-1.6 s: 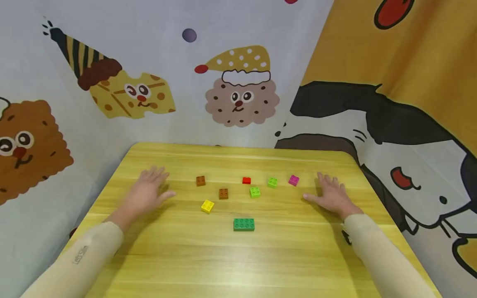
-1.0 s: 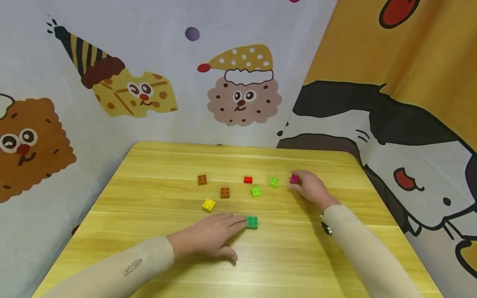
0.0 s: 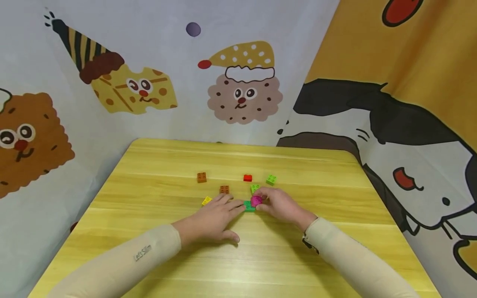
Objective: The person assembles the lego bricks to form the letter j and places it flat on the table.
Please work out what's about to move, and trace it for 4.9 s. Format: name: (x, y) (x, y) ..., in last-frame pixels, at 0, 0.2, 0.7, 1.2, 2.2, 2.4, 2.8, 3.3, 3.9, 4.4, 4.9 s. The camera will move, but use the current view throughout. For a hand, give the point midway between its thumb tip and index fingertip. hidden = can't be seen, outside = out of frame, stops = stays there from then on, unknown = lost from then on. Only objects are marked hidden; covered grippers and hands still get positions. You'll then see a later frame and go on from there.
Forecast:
yellow square brick: (206, 201) (206, 201) (206, 201) (206, 201) (234, 201) stops
left hand: (244, 224) (245, 224) (244, 225) (240, 220) (240, 204) (243, 205) stops
right hand: (255, 205) (254, 207) (251, 206) (251, 206) (251, 206) (251, 206) (251, 206) (251, 206) (248, 211) (248, 210) (278, 179)

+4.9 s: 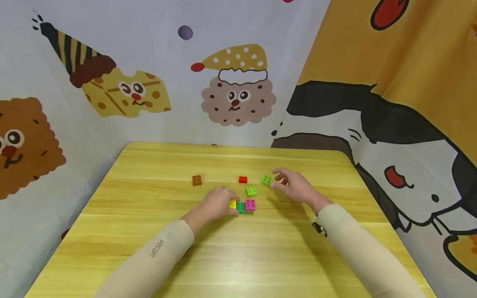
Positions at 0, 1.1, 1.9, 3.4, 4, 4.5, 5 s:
lime green square brick: (266, 180) (258, 182) (251, 201) stops
right hand: (272, 180) (255, 183) (249, 197) (248, 201) (256, 196) (255, 190) (252, 192)

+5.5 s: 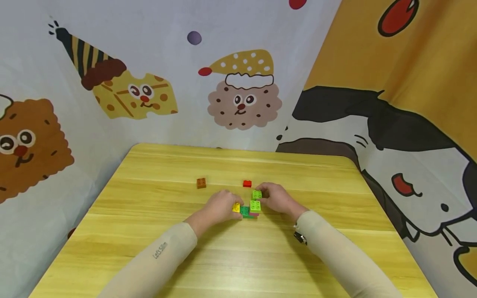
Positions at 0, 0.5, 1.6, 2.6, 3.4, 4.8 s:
lime green square brick: (256, 195) (256, 197) (254, 202) (253, 204) (252, 201) (253, 206)
brown square brick: (201, 183) (201, 183) (201, 183) (201, 183) (201, 182) (252, 197)
left hand: (244, 213) (242, 213) (242, 212) (241, 212) (205, 182) (258, 199)

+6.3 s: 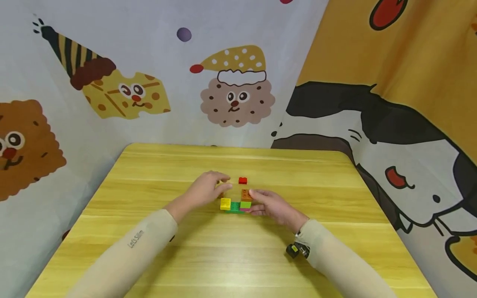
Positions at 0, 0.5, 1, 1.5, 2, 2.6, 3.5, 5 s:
brown square brick: (219, 191) (219, 191) (219, 191) (219, 191) (235, 191) (264, 181) (246, 189) (244, 191)
left hand: (233, 185) (225, 203) (229, 207) stops
right hand: (249, 193) (252, 192) (251, 186) (226, 190) (242, 194) (265, 184) (247, 183) (243, 190)

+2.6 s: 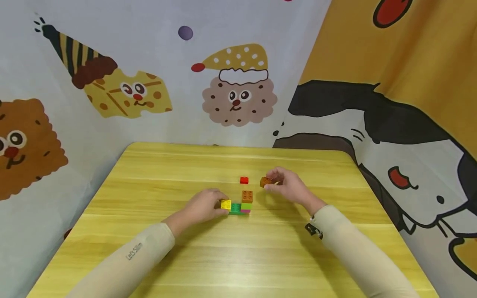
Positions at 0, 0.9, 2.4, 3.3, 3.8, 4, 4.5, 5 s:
brown square brick: (265, 181) (248, 189) (246, 191) (246, 188) (245, 183) (245, 188) stops
right hand: (266, 184) (249, 183) (244, 190) (248, 187) (246, 183) (246, 189) (246, 190) (251, 182)

